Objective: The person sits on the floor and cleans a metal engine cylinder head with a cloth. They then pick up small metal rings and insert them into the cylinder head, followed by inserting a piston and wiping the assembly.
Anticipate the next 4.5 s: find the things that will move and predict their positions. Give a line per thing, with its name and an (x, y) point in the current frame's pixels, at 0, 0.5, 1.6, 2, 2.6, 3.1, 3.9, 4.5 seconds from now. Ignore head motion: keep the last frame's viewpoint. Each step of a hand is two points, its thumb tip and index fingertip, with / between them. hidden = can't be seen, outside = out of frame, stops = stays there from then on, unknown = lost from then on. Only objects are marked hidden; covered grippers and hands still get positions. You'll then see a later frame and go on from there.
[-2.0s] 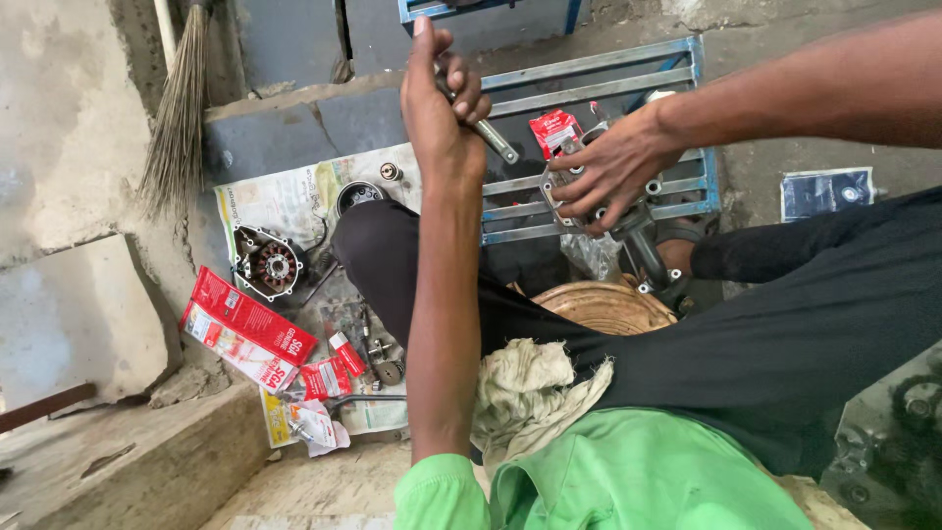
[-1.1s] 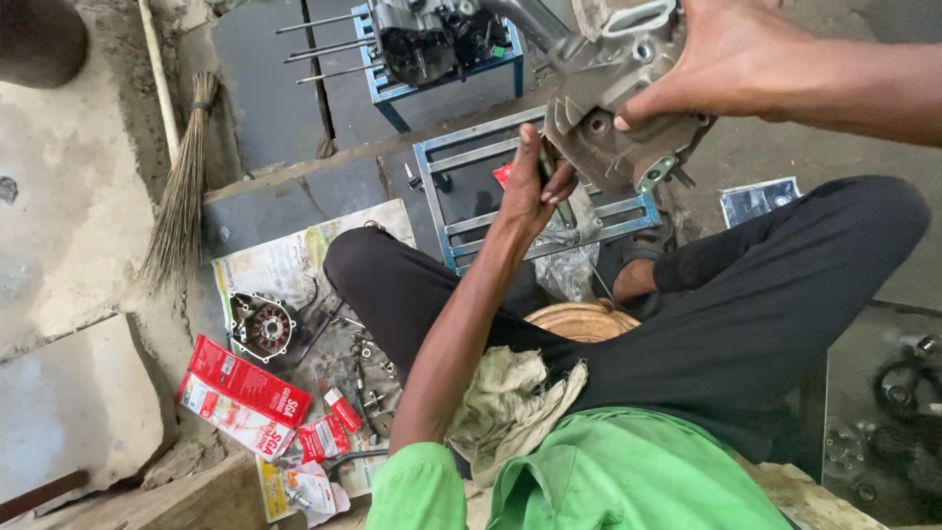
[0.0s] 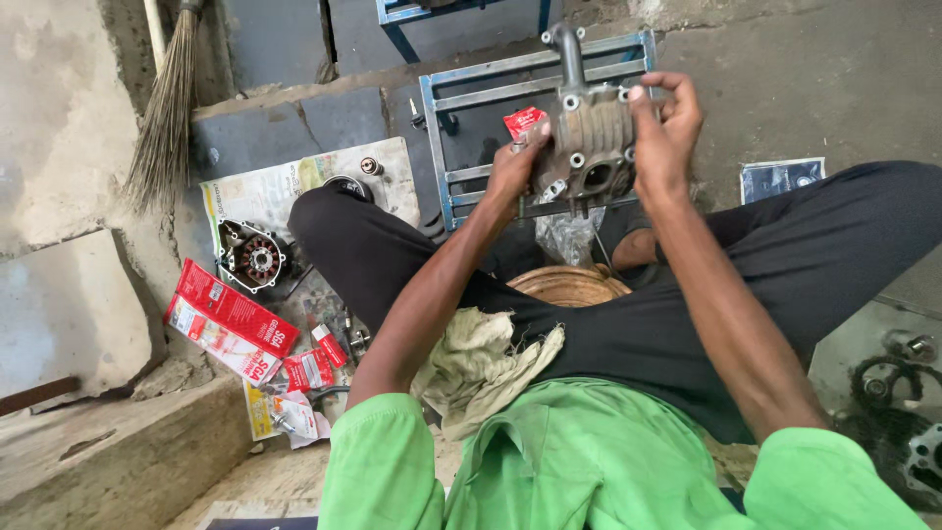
metal engine cylinder head: (592, 140) (585, 148) (633, 142) stops
silver socket wrench: (521, 144) (521, 154) (555, 355) (563, 381) (572, 373) stops
left hand: (552, 122)/(558, 137) (554, 126)/(551, 145) (445, 289)/(478, 276) (311, 329)/(322, 332) (359, 369)/(346, 371) (402, 283)/(391, 283) (321, 234)/(310, 227) (350, 266)/(355, 236)
right hand: (631, 89)/(645, 76) (626, 105)/(645, 90) (565, 376)/(556, 350) (576, 380)/(566, 361) (600, 243)/(606, 237) (455, 281)/(449, 272) (350, 247)/(344, 239) (418, 236)/(419, 210)

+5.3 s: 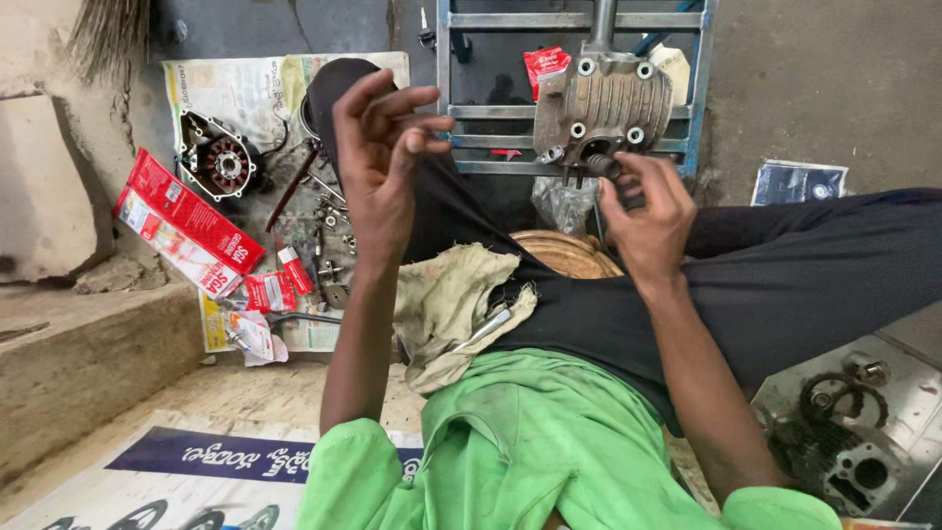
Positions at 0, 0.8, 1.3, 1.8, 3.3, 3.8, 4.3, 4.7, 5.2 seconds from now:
left hand: (418, 130)/(388, 75) (244, 206)/(240, 206) (296, 267)/(292, 271) (318, 251)/(306, 248) (288, 185)/(281, 179) (307, 194)/(298, 188) (288, 185)/(283, 183) (293, 188)/(289, 183) (282, 174)/(275, 176)
right hand: (607, 179)/(622, 154) (595, 195)/(600, 154) (564, 219)/(555, 202) (448, 174)/(448, 171) (316, 227)/(295, 219) (313, 225)/(295, 218) (313, 222)/(293, 215) (314, 223)/(292, 213) (300, 210)/(283, 194)

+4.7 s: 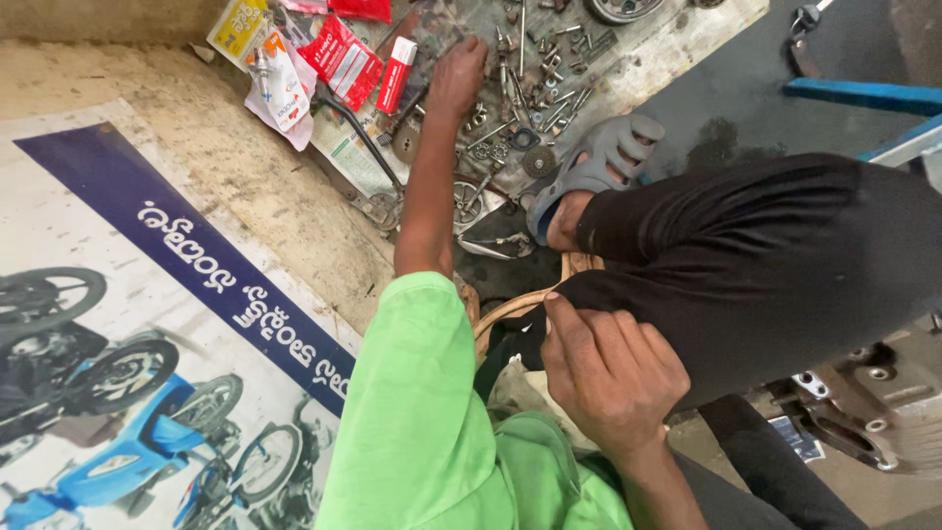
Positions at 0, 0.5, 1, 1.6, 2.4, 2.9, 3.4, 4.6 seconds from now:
left hand: (488, 49)/(489, 40) (500, 36)/(493, 30) (545, 294)/(549, 274) (412, 93)/(418, 103) (399, 129)/(399, 139) (404, 134)/(401, 140) (407, 127)/(396, 112) (798, 521)/(787, 510)
right hand: (560, 317)/(557, 294) (575, 314)/(584, 291) (583, 271)/(543, 239) (508, 315)/(492, 292) (452, 363)/(438, 362) (473, 332)/(471, 384) (466, 335)/(469, 365) outside

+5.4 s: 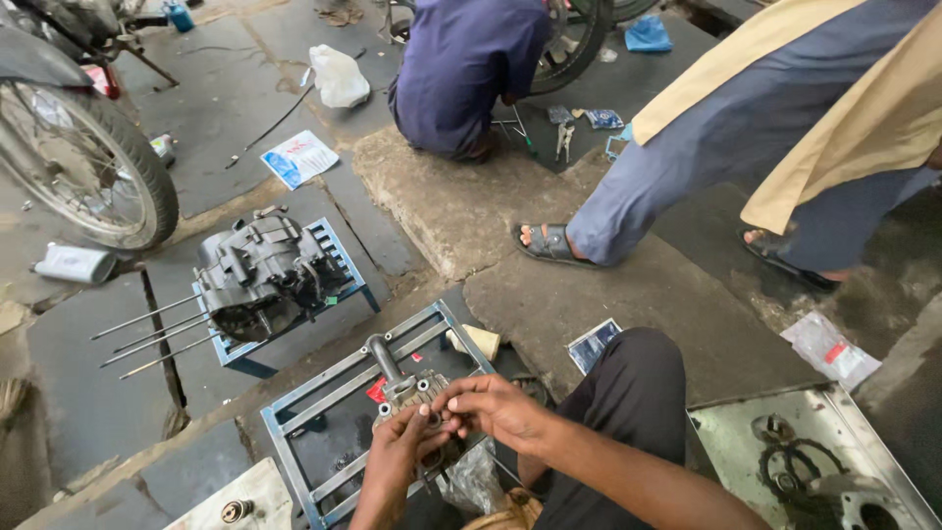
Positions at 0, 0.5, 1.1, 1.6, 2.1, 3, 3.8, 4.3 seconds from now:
left hand: (426, 414)/(442, 414) (424, 416)/(446, 418) (430, 418)/(439, 392) (445, 418)/(455, 397) (444, 419)/(452, 398) (432, 416)/(438, 394) stops
right hand: (454, 405)/(442, 407) (458, 416)/(449, 412) (445, 415)/(443, 406) (447, 425)/(446, 411) (442, 423)/(445, 413) (449, 407)/(441, 400) (452, 408)/(444, 399) (439, 415)/(436, 409)

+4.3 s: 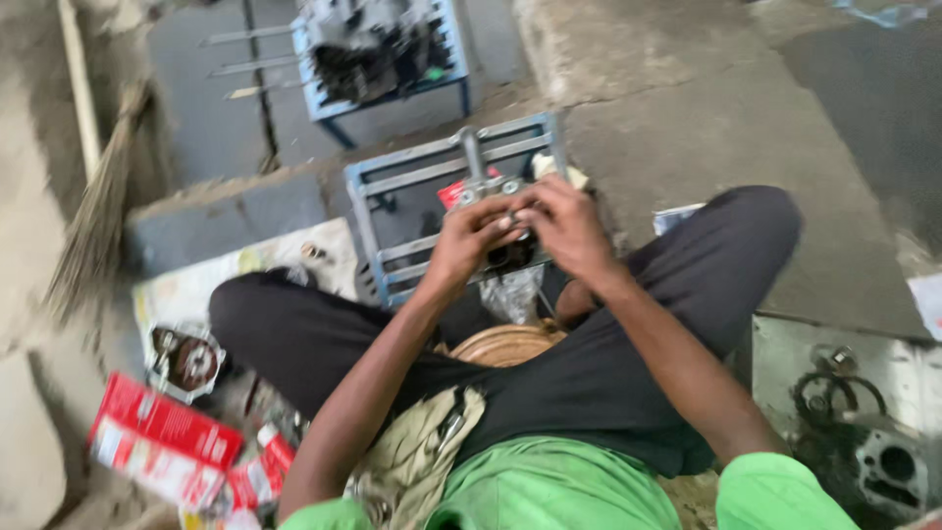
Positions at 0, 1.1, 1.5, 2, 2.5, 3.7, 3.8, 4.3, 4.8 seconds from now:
small metal retainer ring: (515, 219) (517, 203) (516, 211) (516, 210) (508, 204) (508, 200) (509, 201) (514, 201) (520, 200)
right hand: (522, 212)/(521, 205) (537, 197)/(526, 190) (524, 213)/(521, 202) (521, 211)/(524, 202) (517, 206)/(517, 194) (555, 200)/(530, 180) (555, 201)/(531, 179) (561, 181)/(548, 186) (551, 191)/(534, 182)

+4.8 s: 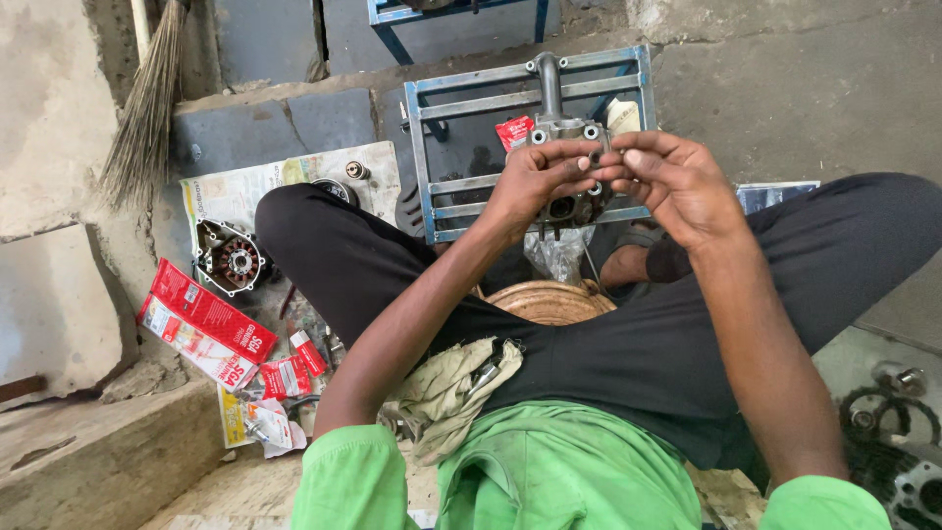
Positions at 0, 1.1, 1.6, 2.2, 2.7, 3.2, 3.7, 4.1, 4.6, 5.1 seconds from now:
small metal retainer ring: (595, 158) (605, 155) (594, 156) (590, 146) (601, 159) (604, 158) (602, 163) (602, 169) (599, 176) (565, 216)
left hand: (584, 160)/(596, 147) (589, 157)/(603, 144) (585, 158)/(598, 144) (577, 148)/(590, 134) (586, 159)/(600, 145) (589, 160)/(603, 147) (591, 164)/(605, 151) (592, 166)/(608, 152) (591, 169)/(601, 161) (506, 88)/(513, 87)
right hand: (634, 154)/(616, 141) (619, 154)/(617, 140) (607, 158)/(605, 142) (655, 160)/(655, 96) (655, 142)/(657, 120) (622, 156)/(621, 141) (612, 164)/(611, 151) (614, 164)/(619, 153) (608, 176)/(607, 164) (570, 218)/(597, 218)

